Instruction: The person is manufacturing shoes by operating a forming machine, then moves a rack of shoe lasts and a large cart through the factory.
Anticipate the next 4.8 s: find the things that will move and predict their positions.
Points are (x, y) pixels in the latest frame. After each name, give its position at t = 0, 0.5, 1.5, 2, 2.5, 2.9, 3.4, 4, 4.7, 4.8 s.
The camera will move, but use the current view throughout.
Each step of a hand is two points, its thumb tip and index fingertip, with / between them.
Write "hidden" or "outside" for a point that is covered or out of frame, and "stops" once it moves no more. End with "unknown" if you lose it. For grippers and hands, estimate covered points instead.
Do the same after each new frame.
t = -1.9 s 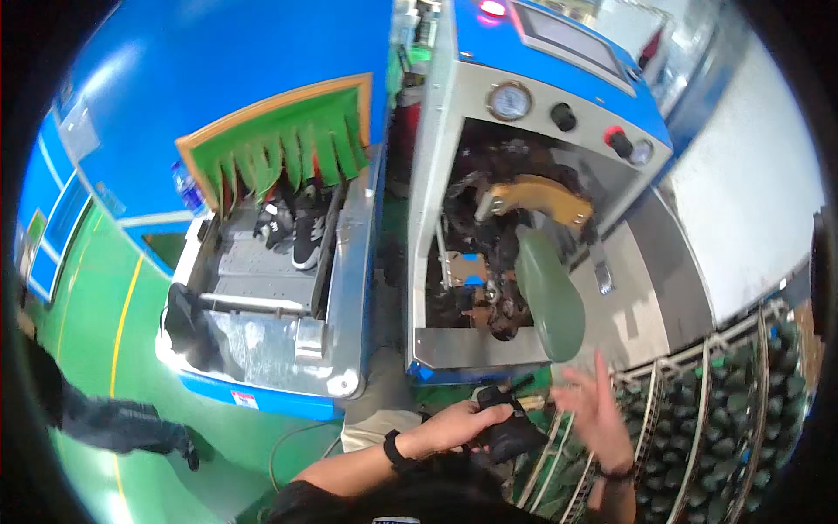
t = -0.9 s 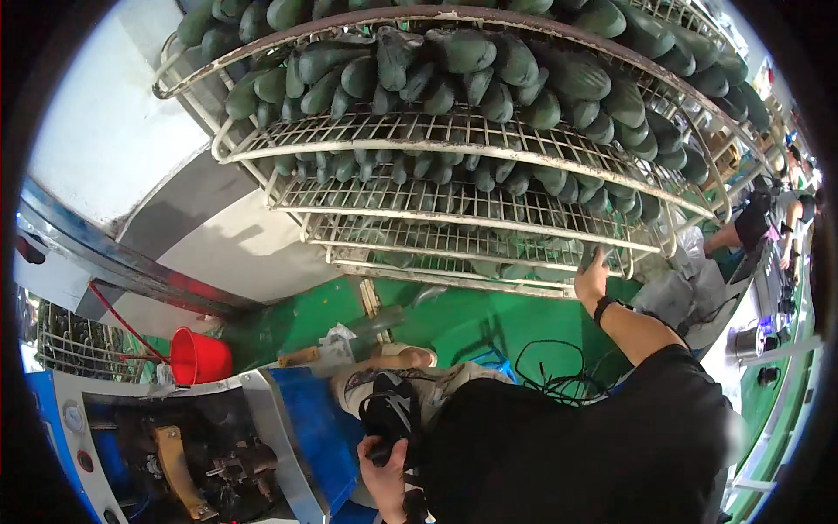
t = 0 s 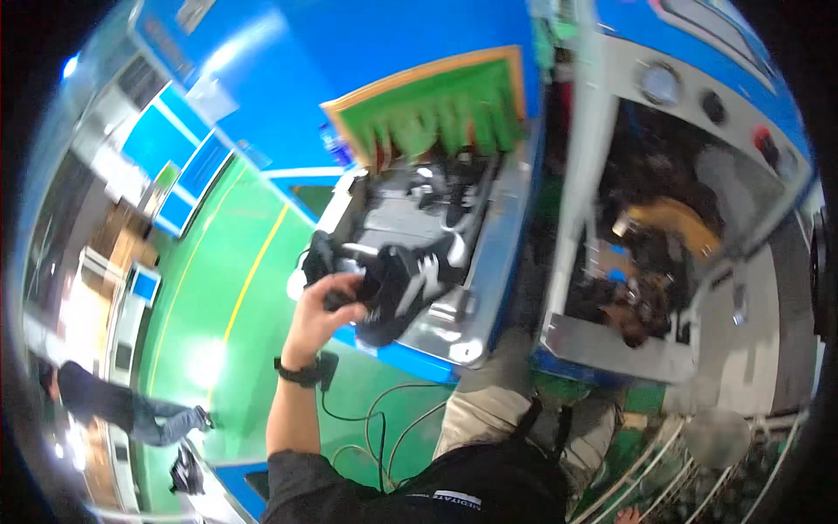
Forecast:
black sneaker with white stripe: (406, 286) (319, 297) hidden hidden hidden hidden hidden hidden hidden hidden
black sneaker with white stripe: (318, 259) (254, 310) hidden hidden hidden hidden hidden hidden hidden hidden
black sneaker with white stripe: (461, 194) (461, 194) (461, 194) (445, 181) (568, 370) (625, 404) (670, 363) (691, 305) (675, 283) (678, 283)
left hand: (362, 311)/(353, 299) (308, 336)/(299, 327) (333, 314)/(328, 298) (459, 199)/(436, 193) (539, 413)/(553, 378) (598, 402)/(583, 396) (570, 352)/(575, 383) (594, 414)/(583, 413) (593, 411)/(588, 406) (593, 408)/(587, 406)
right hand: (631, 511)/(634, 509) (612, 412)/(618, 405) (618, 425)/(622, 420) (599, 456)/(602, 453) (569, 413)/(615, 340) (601, 434)/(673, 393) (703, 379)/(714, 302) (670, 279)/(682, 225) (659, 289)/(697, 236) (655, 304)/(693, 252)

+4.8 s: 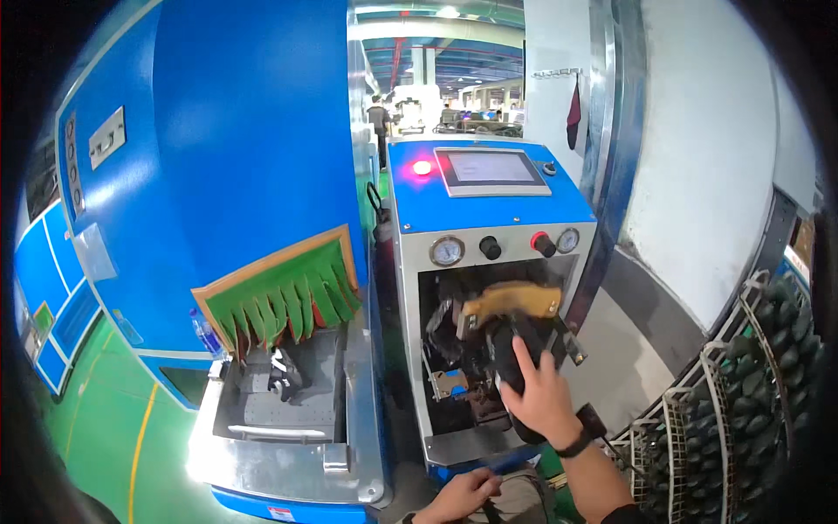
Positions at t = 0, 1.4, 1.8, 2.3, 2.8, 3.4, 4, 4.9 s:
black sneaker with white stripe: (520, 367) (488, 522) (475, 515) (493, 510) (243, 413) (227, 440) stops
black sneaker with white stripe: (284, 372) (284, 372) (284, 372) (284, 372) (284, 372) (284, 362) (372, 460) (551, 413)
green shoe last: hidden (507, 388) (554, 447) (645, 508) hidden hidden hidden hidden
left hand: (501, 481)/(496, 483) outside (456, 510)/(450, 509) (479, 512)/(470, 505) (232, 443)/(228, 432) (310, 373)/(269, 370) (337, 471)/(350, 456) (506, 490)/(500, 505)
right hand: (507, 389)/(522, 341) (502, 399)/(509, 375) (578, 470)/(559, 454) (661, 510)/(661, 495) (672, 518)/(673, 510) (593, 502)/(593, 503) (438, 497)/(427, 456) (557, 408)/(562, 364)

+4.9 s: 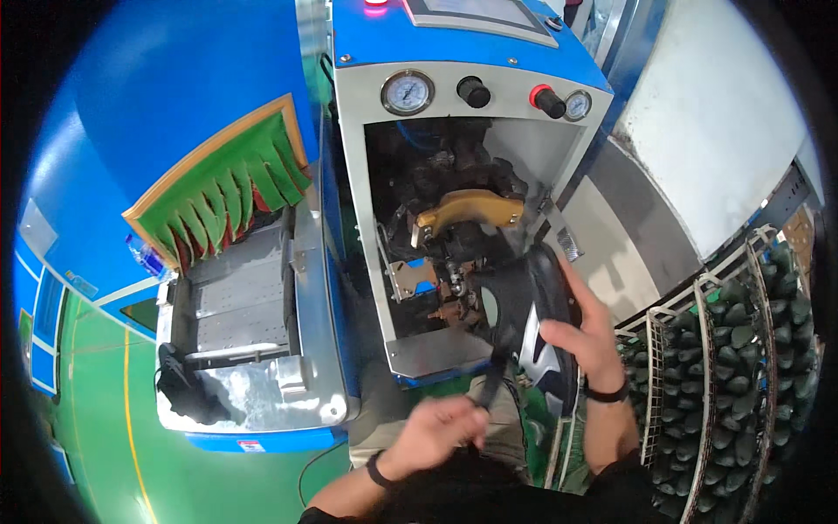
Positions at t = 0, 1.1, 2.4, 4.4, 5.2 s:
black sneaker with white stripe: (534, 327) (508, 252) (516, 449) hidden hidden
black sneaker with white stripe: hidden (263, 235) (263, 235) (263, 235) (282, 259)
green shoe last: (490, 307) hidden (589, 433) hidden hidden
left hand: (480, 421)/(475, 438) (481, 361)/(490, 372) (444, 435)/(442, 427) unknown
right hand: (543, 321)/(547, 261) (495, 239)/(510, 182) (598, 456)/(581, 453) (434, 416)/(430, 403) (498, 418)/(502, 410)

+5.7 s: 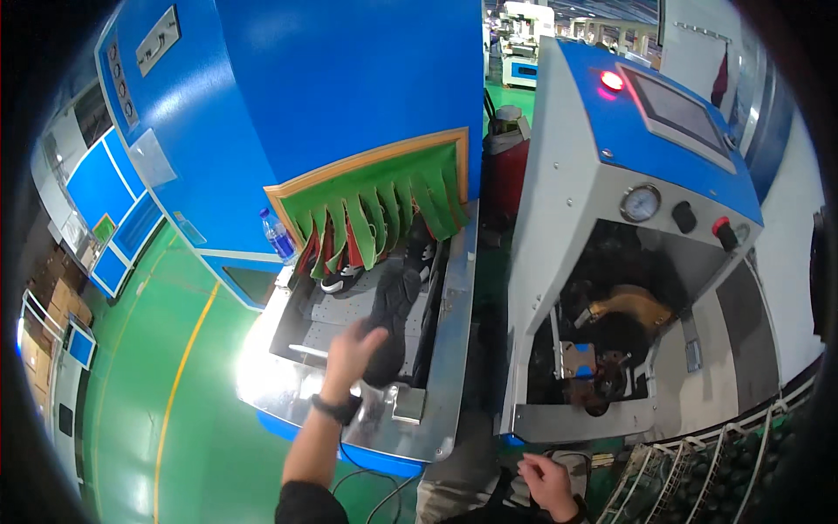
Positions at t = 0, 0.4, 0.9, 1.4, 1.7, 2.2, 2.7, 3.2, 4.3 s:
black sneaker with white stripe: (389, 321) (545, 448) (590, 475) (662, 376) (643, 360) (644, 340) (608, 468) (525, 492) (578, 522)
green shoe last: hidden hidden hidden hidden hidden hidden (655, 402) (644, 389) hidden
left hand: (387, 334)/(368, 323) (517, 504)/(502, 444) (569, 487)/(553, 484) (566, 479)/(557, 477) (549, 492)/(542, 486) (526, 476)/(519, 471) (535, 445)/(563, 449) (528, 487)/(522, 476) outside/(563, 513)
right hand: (522, 472)/(528, 455) (538, 497)/(596, 420) (606, 484)/(623, 436) (656, 369)/(670, 314) (636, 349)/(654, 305) (618, 349)/(656, 296) (583, 513)/(611, 487) (628, 389)/(620, 367) unknown

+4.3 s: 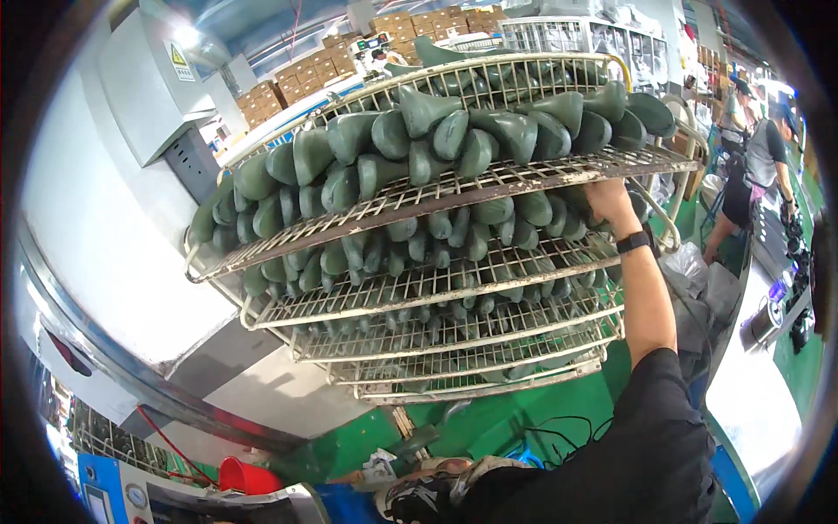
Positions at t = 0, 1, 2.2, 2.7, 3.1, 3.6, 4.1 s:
right hand: (579, 177)/(579, 174) (383, 507)/(377, 503) outside outside outside outside outside

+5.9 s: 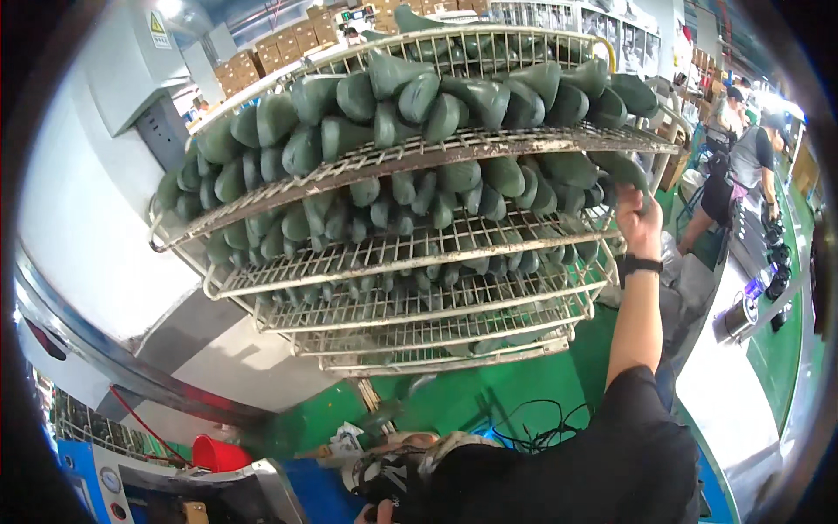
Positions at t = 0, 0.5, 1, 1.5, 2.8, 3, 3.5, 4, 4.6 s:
black sneaker with white stripe: (390, 479) (375, 522) hidden outside hidden hidden hidden hidden hidden
left hand: (387, 510)/(384, 500) outside unknown
right hand: (638, 184)/(629, 184) (563, 188)/(554, 184) (294, 423)/(293, 417) (350, 522)/(345, 518) (380, 468)/(383, 462) (373, 492)/(374, 487) outside outside/(270, 512) outside/(182, 518)

